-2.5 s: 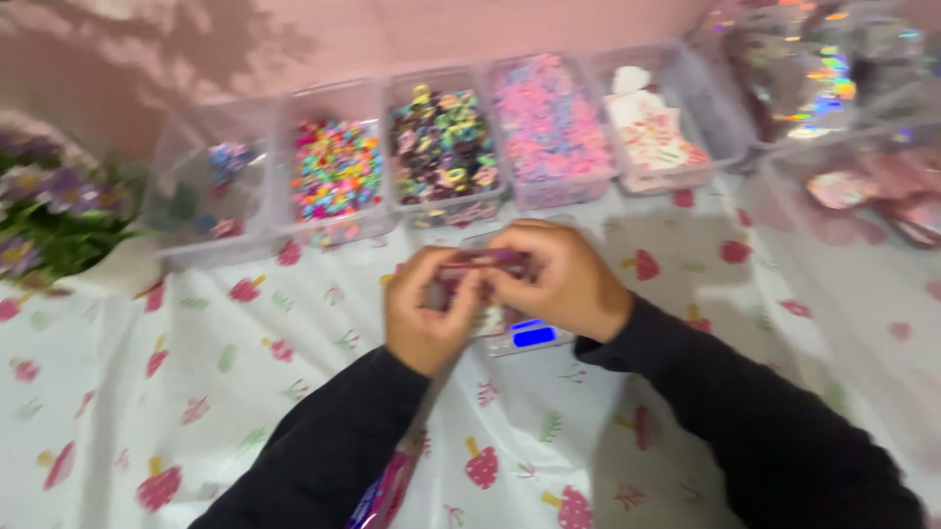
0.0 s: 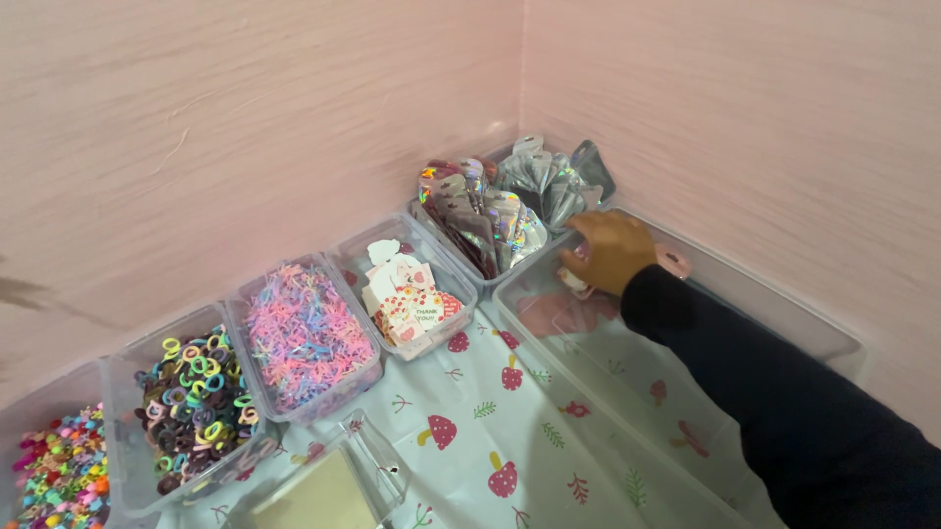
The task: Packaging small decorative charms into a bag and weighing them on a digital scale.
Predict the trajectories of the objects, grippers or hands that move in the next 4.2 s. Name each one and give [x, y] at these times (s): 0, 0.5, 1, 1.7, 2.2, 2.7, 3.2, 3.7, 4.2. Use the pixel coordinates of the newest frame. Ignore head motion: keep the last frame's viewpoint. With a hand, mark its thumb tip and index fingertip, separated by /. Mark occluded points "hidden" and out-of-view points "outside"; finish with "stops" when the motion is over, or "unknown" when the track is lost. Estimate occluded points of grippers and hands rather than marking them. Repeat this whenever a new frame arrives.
filled pink pouch with thank-you card: [578, 273] [562, 304] stops
empty holographic pink zip pouch: hidden [507, 229] [524, 200] [273, 432] outside outside outside outside outside
right hand: [559, 251]/[570, 225] [511, 218]/[516, 212] [542, 182]/[547, 182] [310, 396]/[311, 382] outside/[252, 483] outside/[264, 472] outside outside [375, 306]/[374, 292]

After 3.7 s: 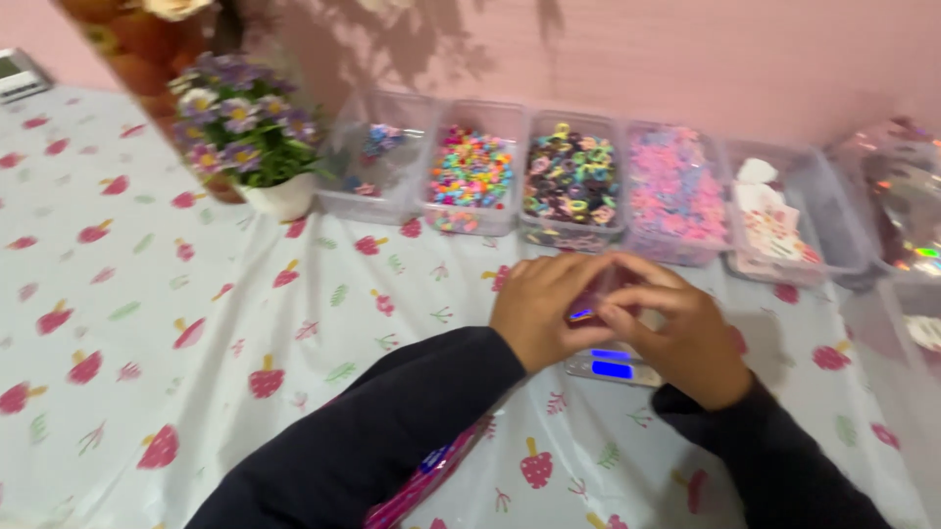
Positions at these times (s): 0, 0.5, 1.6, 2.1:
empty holographic pink zip pouch: [594, 300] [589, 284] stops
left hand: [617, 332]/[613, 259] [610, 313]/[593, 242] [607, 313]/[585, 239] [607, 311]/[586, 238]
right hand: [604, 313]/[600, 309] [756, 202]/[766, 190] [760, 250]/[771, 239] [798, 219]/[808, 215]

